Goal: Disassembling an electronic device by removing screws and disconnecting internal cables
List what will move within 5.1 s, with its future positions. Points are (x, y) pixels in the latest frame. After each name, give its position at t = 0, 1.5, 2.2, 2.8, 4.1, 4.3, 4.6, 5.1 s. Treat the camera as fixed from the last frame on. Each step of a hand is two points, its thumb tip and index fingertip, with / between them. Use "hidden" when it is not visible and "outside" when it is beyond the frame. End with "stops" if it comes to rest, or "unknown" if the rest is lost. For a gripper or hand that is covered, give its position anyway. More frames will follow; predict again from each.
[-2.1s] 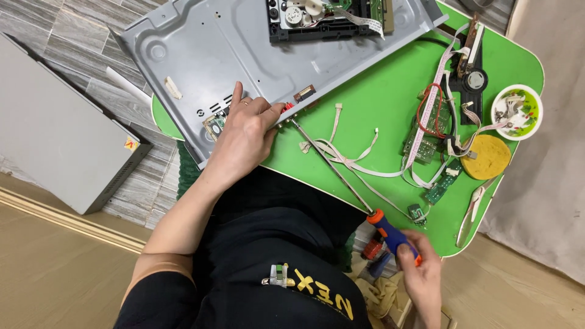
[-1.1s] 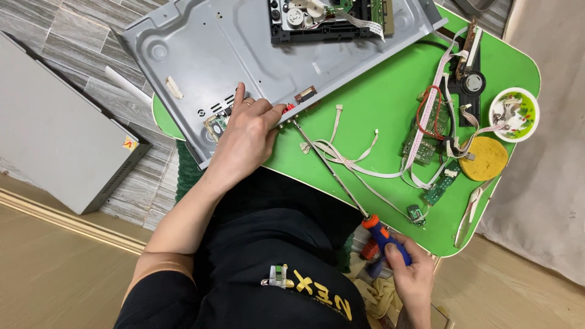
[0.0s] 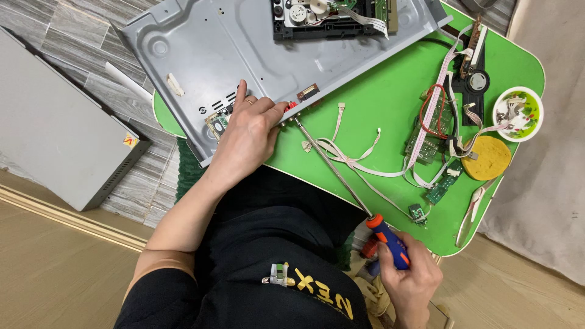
blue and orange screwdriver: (374, 220) (507, 260) (541, 91) (526, 83) (403, 170) (385, 178) (368, 209) (360, 214)
small metal screw: hidden hidden hidden hidden (355, 201) (338, 162) (303, 99) (291, 88)
left hand: (276, 122)/(287, 105) (273, 128)/(285, 95) (294, 132)/(292, 94) (292, 136)/(289, 96) (351, 199)/(354, 195) (334, 154)/(340, 144) (298, 105)/(308, 99) (289, 89)/(302, 87)
right hand: (384, 245)/(396, 236) (474, 269)/(476, 260) (527, 125)/(543, 120) (520, 116)/(530, 112) (356, 203)/(373, 188) (366, 200)/(369, 195) (360, 226)/(368, 213) (358, 231)/(370, 217)

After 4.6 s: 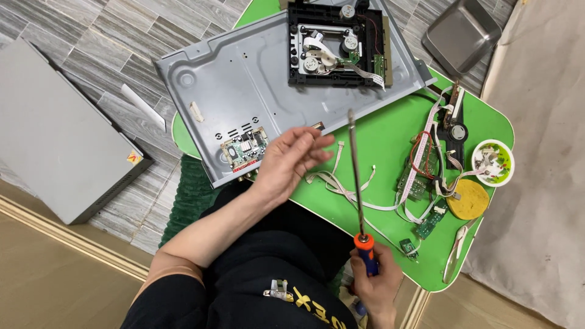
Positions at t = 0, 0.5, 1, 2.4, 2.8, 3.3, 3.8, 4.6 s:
blue and orange screwdriver: (364, 240) (356, 246) (359, 245) (350, 252) (353, 254) (347, 255) (346, 254) (366, 256)
small metal screw: (315, 135) (305, 125) (311, 131) (327, 141) (328, 145) (326, 144) (332, 143) (356, 134)
left hand: (311, 140)/(319, 136) (303, 125)/(315, 125) (307, 128)/(318, 128) (324, 143)/(334, 141) (327, 147)/(336, 145) (323, 146)/(331, 140) (329, 154)/(339, 143) (268, 185)/(274, 134)
right hand: (356, 257)/(363, 244) (353, 262)/(365, 249) (352, 258)/(369, 249) (349, 265)/(347, 251) (350, 266)/(350, 253) (342, 271)/(349, 253) (340, 267)/(350, 250) (360, 269)/(366, 257)

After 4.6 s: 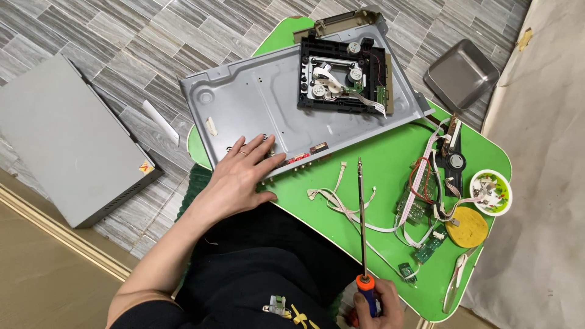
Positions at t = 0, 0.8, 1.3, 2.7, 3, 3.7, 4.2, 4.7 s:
blue and orange screwdriver: (365, 281) (356, 285) (343, 287) (340, 278) stops
small metal screw: (359, 160) (326, 164) (295, 172) (295, 164) stops
left hand: (273, 201)/(283, 153) (262, 182)/(287, 159) (257, 178)/(289, 152) stops
right hand: (358, 294)/(364, 281) (353, 300)/(358, 288) (342, 301)/(348, 290) (339, 293)/(344, 284) stops

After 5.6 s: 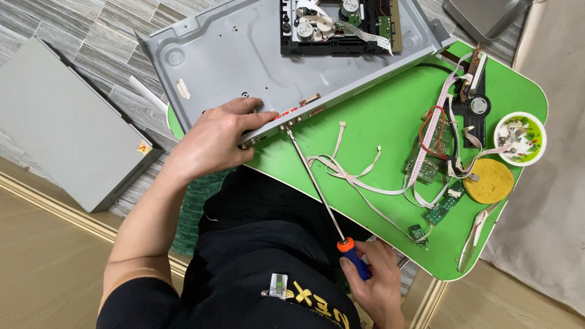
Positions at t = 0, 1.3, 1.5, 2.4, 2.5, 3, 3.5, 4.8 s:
left hand: (244, 151)/(275, 114) (252, 154)/(279, 120) (258, 156)/(280, 118) (281, 147)/(292, 119) (283, 147)/(293, 120) (285, 143)/(288, 123) stops
right hand: (344, 259)/(351, 247) (348, 257)/(357, 242) (349, 256)/(359, 240) (353, 257)/(365, 245) (355, 256)/(368, 244) (359, 257)/(363, 242) (354, 260)/(364, 245) (355, 265)/(369, 249)

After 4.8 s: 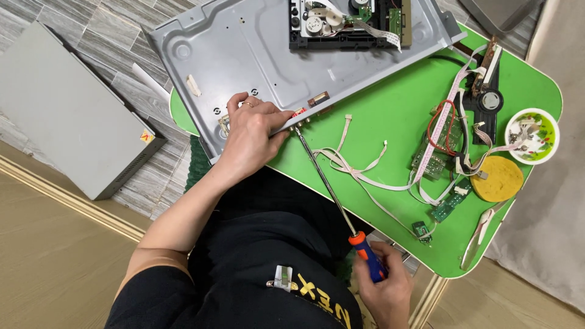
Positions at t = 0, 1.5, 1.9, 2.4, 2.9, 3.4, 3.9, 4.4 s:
blue and orange screwdriver: (356, 238) (372, 234) (369, 237) (373, 233) (378, 235) (374, 236) (374, 235) (378, 230)
right hand: (356, 261)/(371, 245) (380, 267)/(396, 252) (377, 278)/(394, 252) (385, 269)/(400, 249) (386, 279)/(417, 258) (387, 282)/(410, 266) (403, 274)/(404, 257) (392, 272)/(409, 251)

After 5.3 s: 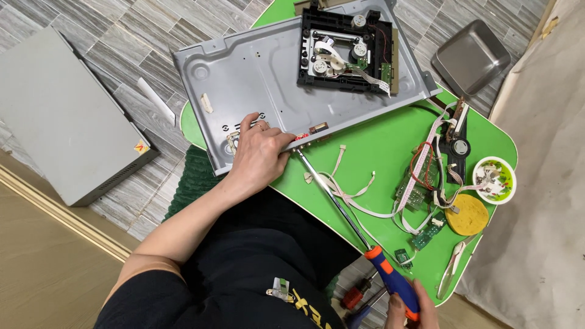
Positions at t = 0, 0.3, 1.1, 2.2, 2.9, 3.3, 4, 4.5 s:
blue and orange screwdriver: (373, 252) (370, 255) (363, 254) (359, 255) (352, 254) (343, 255) (343, 257) (385, 284)
left hand: (281, 151)/(292, 140) (284, 150)/(293, 140) (283, 151)/(292, 140) (286, 149)/(291, 143) (287, 141)/(292, 137) (286, 143)/(292, 137) (285, 141)/(289, 141) (290, 152)/(296, 125)
right hand: (394, 297)/(412, 276) (381, 295)/(407, 283) (371, 301)/(394, 283) (374, 290)/(378, 276) (358, 286)/(366, 269) (356, 282)/(346, 270) (349, 278)/(343, 277) (386, 311)/(390, 300)

